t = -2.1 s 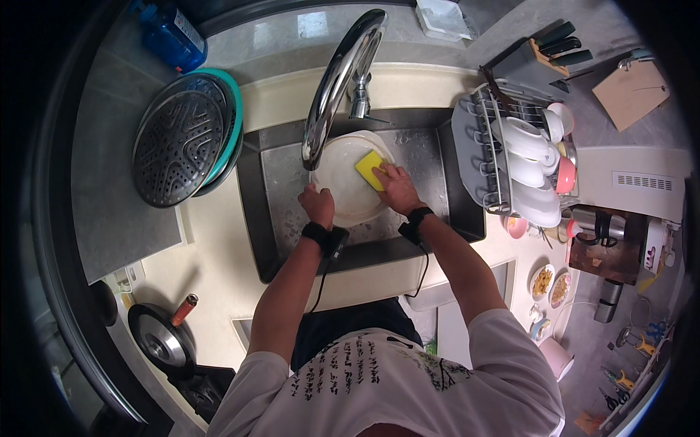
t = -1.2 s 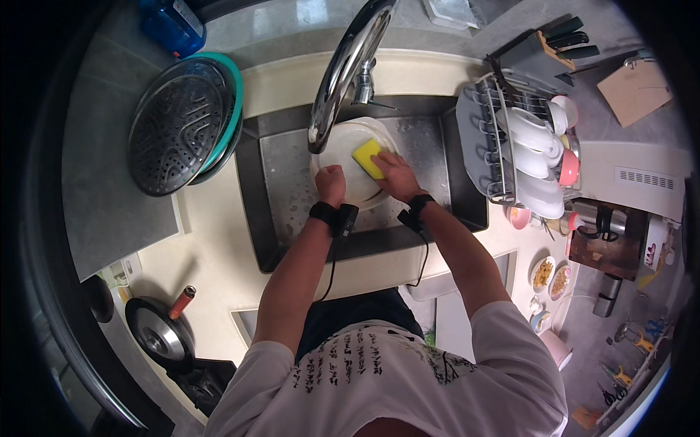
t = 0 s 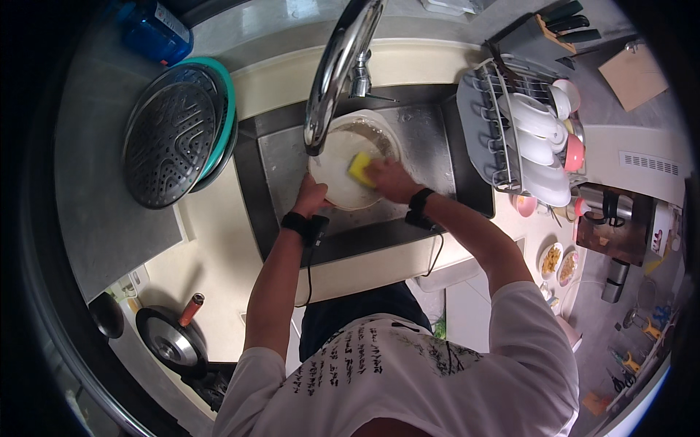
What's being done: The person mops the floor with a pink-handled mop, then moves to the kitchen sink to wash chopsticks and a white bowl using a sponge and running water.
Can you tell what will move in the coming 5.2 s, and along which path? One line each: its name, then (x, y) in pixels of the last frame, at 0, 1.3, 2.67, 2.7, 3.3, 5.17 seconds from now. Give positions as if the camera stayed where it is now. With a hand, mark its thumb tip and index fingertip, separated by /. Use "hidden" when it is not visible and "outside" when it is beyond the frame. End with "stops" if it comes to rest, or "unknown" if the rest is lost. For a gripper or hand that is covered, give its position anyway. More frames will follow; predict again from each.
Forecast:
yellow and green sponge: (364, 169) (341, 182) (378, 167) (378, 164) (336, 138) (372, 142)
left hand: (325, 188)/(327, 169) (325, 173)/(330, 176) (332, 184)/(334, 180) stops
right hand: (375, 181)/(367, 170) (350, 198)/(340, 186) (381, 186)/(378, 176) (382, 179)/(381, 170) (349, 153)/(345, 146) (379, 159)/(379, 154)

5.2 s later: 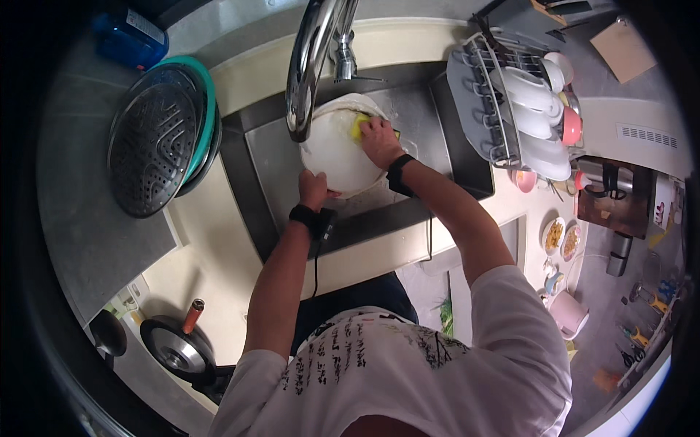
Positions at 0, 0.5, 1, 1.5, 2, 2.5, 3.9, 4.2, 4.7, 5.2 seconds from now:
yellow and green sponge: (362, 127) (363, 130) (337, 170) (314, 143) (369, 139) (328, 164) (346, 146) (364, 141) (335, 163) (320, 153)
white ceramic pot lid: (342, 151) (342, 152) (344, 152) (345, 151) (341, 150) (337, 155) (329, 158) (336, 166) stops
left hand: (324, 174)/(325, 170) (324, 175)/(326, 170) (326, 181)/(329, 169) (319, 177)/(326, 170) (322, 172)/(325, 164) (323, 184)/(324, 166) (325, 148)/(333, 144) (316, 171)/(319, 166) stops
right hand: (371, 143)/(371, 138) (371, 150)/(369, 141) (355, 184)/(342, 178) (323, 164)/(317, 151) (377, 161)/(372, 148) (346, 180)/(332, 162) (355, 179)/(354, 153) (362, 164)/(365, 143) (350, 179)/(341, 160) (336, 159)/(334, 145)

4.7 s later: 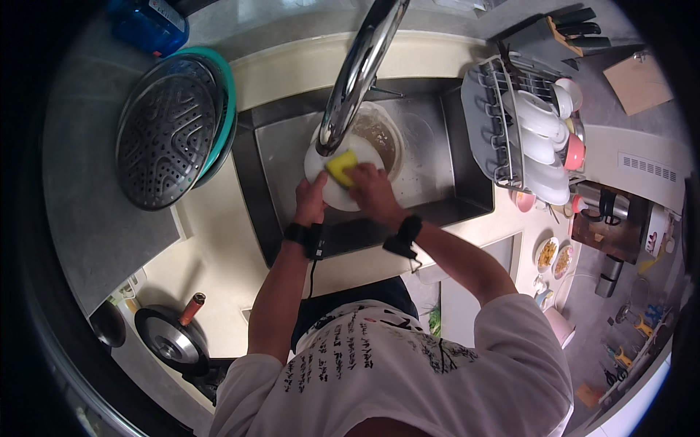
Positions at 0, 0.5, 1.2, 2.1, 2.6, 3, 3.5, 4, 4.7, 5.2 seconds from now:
yellow and green sponge: (343, 168) (330, 157) (342, 152) (343, 168) (383, 162) (376, 148) (315, 139) (369, 137) (383, 165) (380, 173)
white ceramic pot lid: (343, 172) (344, 175) (346, 180) (352, 182) (352, 179) (354, 175) (343, 181) (347, 178) (335, 195) (282, 205)
left hand: (324, 172)/(326, 167) (324, 170)/(327, 166) (328, 171)/(330, 164) (323, 159)/(329, 159) (309, 160)/(321, 156) (326, 168)/(324, 163) (334, 169)/(330, 156) (332, 173)/(328, 162) (304, 191)/(299, 182) (284, 197)/(278, 192)
right hand: (356, 186)/(349, 166) (344, 165)/(344, 150) (349, 172)/(348, 163) (345, 189)/(349, 169) (367, 182)/(378, 159) (366, 166)/(370, 157) (329, 156)/(322, 151) (366, 153)/(367, 135) (389, 168)/(385, 155) (379, 174)/(377, 160)

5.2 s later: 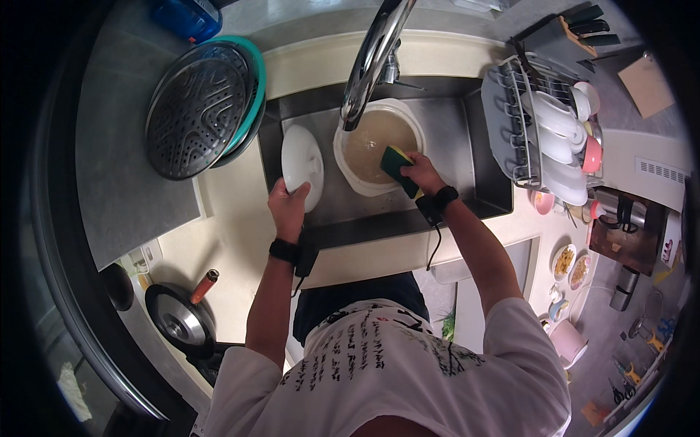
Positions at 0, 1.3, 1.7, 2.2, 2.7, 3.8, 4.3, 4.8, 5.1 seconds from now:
yellow and green sponge: (401, 169) (402, 169) (403, 166) (403, 141) (404, 142) (412, 169) (384, 174) (409, 169) (417, 136)
white ceramic pot lid: (303, 168) (309, 170) (310, 169) (324, 180) stops
left hand: (306, 184)/(300, 179) (316, 192)/(314, 195) (325, 195)/(322, 198) (355, 176)/(356, 181) (357, 174)/(358, 178) (353, 167)/(357, 174) stops
right hand: (401, 170)/(399, 157) (402, 170)/(400, 157) (404, 166)/(402, 152) (414, 151)/(409, 141) (417, 151)/(413, 143) (407, 185)/(399, 174) (386, 197)/(378, 184) (417, 183)/(409, 176) (425, 156)/(424, 152)

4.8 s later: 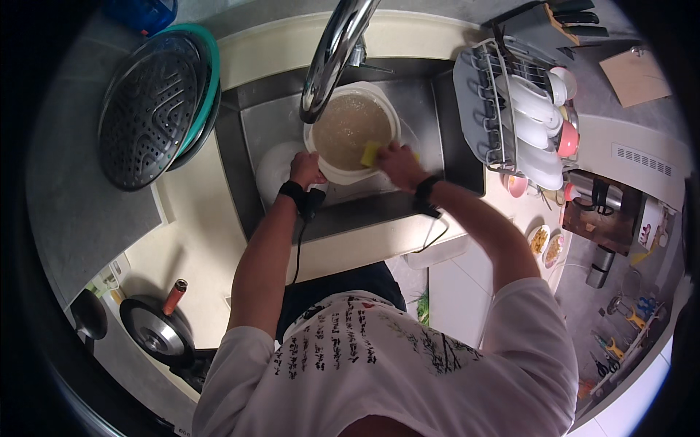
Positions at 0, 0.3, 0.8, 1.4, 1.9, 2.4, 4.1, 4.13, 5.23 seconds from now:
yellow and green sponge: (375, 154) (384, 120) (390, 113) (374, 122) (373, 112) (371, 98) (334, 108) (328, 112) (351, 173)
right hand: (385, 169)/(375, 162) (392, 140)/(390, 136) (400, 139)/(399, 135) (339, 124)/(345, 110) (334, 128)/(338, 115) (377, 106)/(371, 92) (326, 131)/(327, 123) (322, 136)/(323, 128) (342, 162)/(342, 162)

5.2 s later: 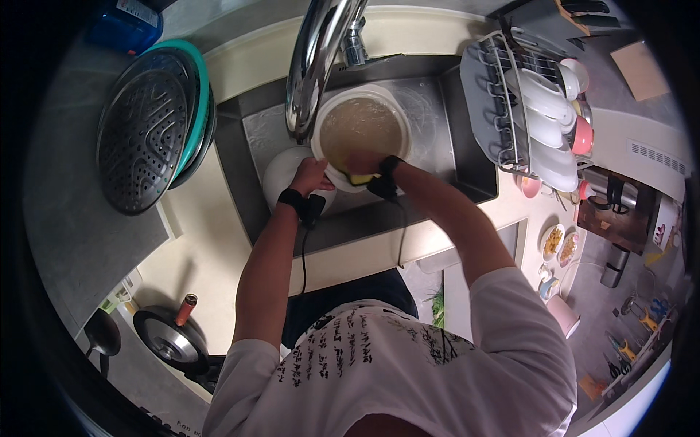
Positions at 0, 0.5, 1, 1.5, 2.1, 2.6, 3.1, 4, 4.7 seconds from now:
yellow and green sponge: (360, 176) (378, 163) (398, 150) (347, 167) (347, 172) (342, 168) (357, 181) (358, 178) (413, 94)
left hand: (327, 158)/(331, 165) (332, 166)/(331, 166) (332, 147)/(326, 150) (328, 153)/(322, 155) (333, 156)/(329, 157) (330, 151)/(328, 155) (328, 151)/(329, 158) (330, 153)/(331, 162) (333, 156)/(336, 161)
right hand: (350, 166)/(350, 165) (353, 178)/(360, 176) (403, 159)/(400, 157) (358, 182)/(352, 180) (361, 184)/(343, 177) (357, 181)/(344, 176) (357, 178)/(358, 177) (333, 169)/(328, 166) (413, 116)/(409, 93)

